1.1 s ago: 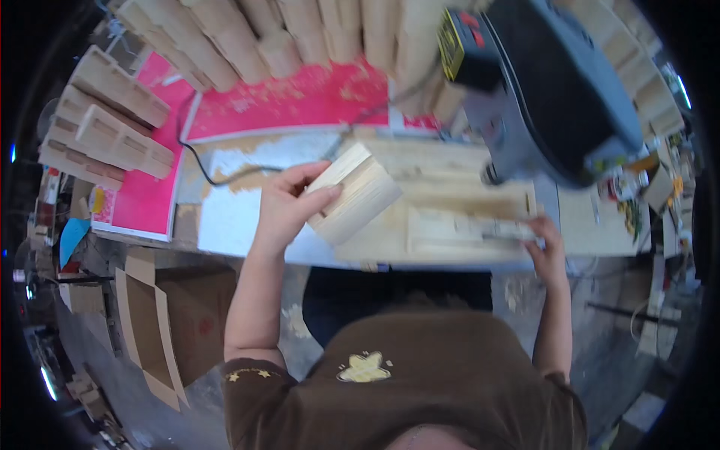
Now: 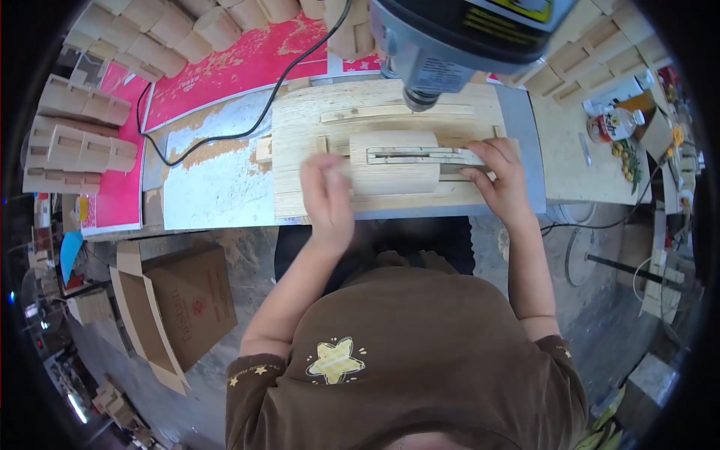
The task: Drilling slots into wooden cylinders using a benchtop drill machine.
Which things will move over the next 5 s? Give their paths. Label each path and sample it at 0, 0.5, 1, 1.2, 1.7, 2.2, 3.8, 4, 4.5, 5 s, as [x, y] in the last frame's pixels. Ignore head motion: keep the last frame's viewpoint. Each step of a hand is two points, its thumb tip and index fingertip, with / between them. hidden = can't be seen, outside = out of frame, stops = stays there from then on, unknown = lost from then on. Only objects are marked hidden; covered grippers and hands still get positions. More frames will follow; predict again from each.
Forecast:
slotted wooden cylinder: [394, 163] [393, 136] [393, 139] [393, 133] [406, 133] [431, 123] [413, 136] [347, 158] [350, 176] [408, 158]
wooden sliding jig with guide arm: [446, 161] [440, 128] [450, 132] [450, 132] [450, 132] [450, 132] [464, 133] [441, 148] [432, 163] [457, 154]
left hand: [348, 174]/[331, 147] [370, 176]/[353, 137] [362, 173]/[356, 143] [361, 169]/[354, 139] [379, 168]/[372, 136] [404, 161]/[397, 122] [390, 169]/[379, 146] [324, 188]/[314, 170] [324, 163]/[325, 179] [389, 202]/[368, 159]
right hand: [465, 172]/[467, 148] [461, 136]/[461, 110] outside [589, 16]/[572, 4] [506, 135]/[501, 116] [578, 6]/outside [478, 133]/[483, 112] [479, 153]/[484, 132] [468, 165]/[472, 142] [472, 163]/[476, 130]

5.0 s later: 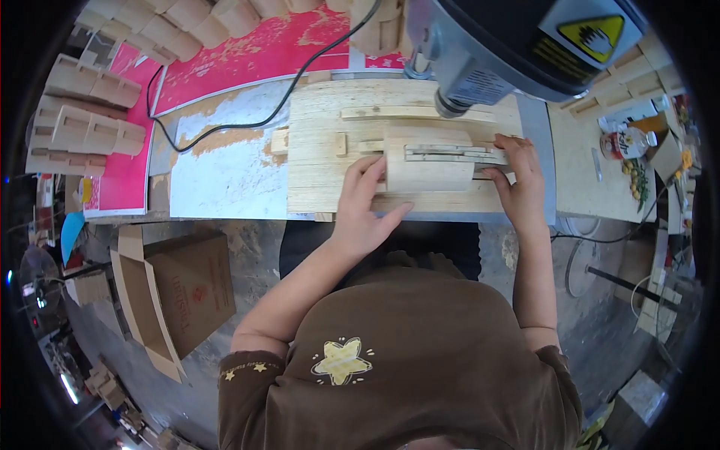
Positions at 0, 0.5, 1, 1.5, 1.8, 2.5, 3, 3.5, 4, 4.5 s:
slotted wooden cylinder: [429, 161] [414, 137] [413, 136] [417, 137] [411, 138] [449, 140] [449, 133] [441, 132] [244, 153] [204, 163]
wooden sliding jig with guide arm: [477, 161] [467, 133] [470, 136] [470, 136] [470, 136] [470, 136] [470, 136] [470, 136] [454, 185] [451, 186]
drill press feed handle: hidden hidden hidden [537, 120] [594, 109] [553, 131] [586, 109] hidden hidden hidden
left hand: [406, 204]/[389, 159] [379, 170]/[373, 137] [379, 172]/[374, 136] [380, 173]/[376, 138] [384, 170]/[380, 136] [412, 169]/[408, 133] [420, 169]/[411, 134] [415, 166]/[400, 133] [252, 182]/[224, 153] [222, 175]/[181, 164]
right hand: [491, 170]/[498, 139] [496, 135]/[518, 99] [615, 39]/[608, 32] [517, 146]/[515, 123] [619, 92]/[604, 80] [558, 161]/[549, 138] [604, 109]/[595, 92] [507, 128]/[509, 98] [505, 195]/[506, 178] [503, 196]/[503, 178]

